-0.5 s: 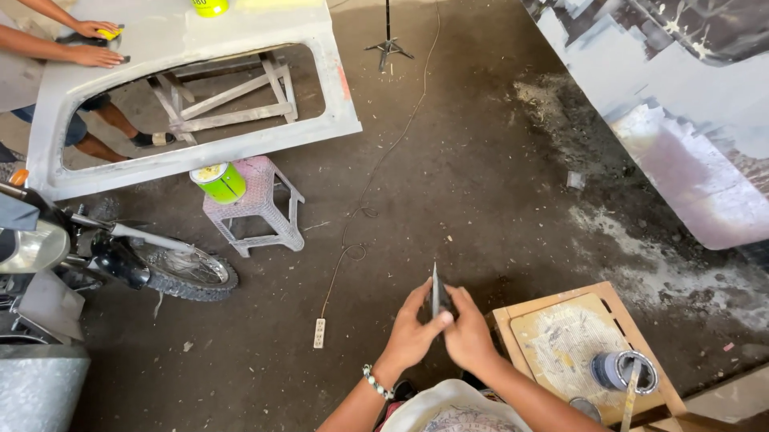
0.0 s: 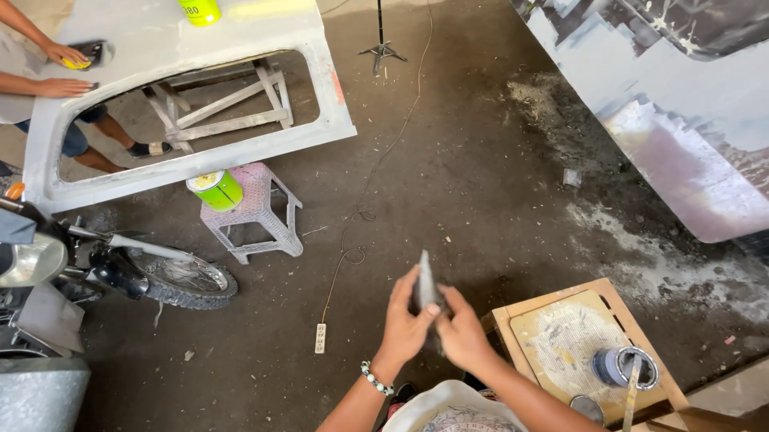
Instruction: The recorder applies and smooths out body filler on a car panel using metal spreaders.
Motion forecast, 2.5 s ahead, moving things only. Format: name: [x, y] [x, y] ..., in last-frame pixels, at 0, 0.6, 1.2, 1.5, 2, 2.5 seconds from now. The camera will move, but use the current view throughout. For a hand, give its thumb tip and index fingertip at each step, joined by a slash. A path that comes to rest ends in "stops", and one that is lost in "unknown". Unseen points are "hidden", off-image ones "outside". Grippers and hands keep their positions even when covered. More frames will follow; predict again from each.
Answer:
grey metal filler spreaders: [427, 292] [433, 311] [450, 310] [449, 307] [421, 297] [433, 303]
left hand: [440, 303]/[417, 266] [394, 279]/[397, 261] [456, 323]/[432, 276] [467, 330]/[428, 275] [403, 284]/[423, 268] [422, 298]/[430, 276]
right hand: [435, 312]/[429, 291] [449, 308]/[443, 302] [458, 309]/[453, 299] [458, 307]/[453, 302] [435, 331]/[423, 302] [443, 326]/[428, 289]

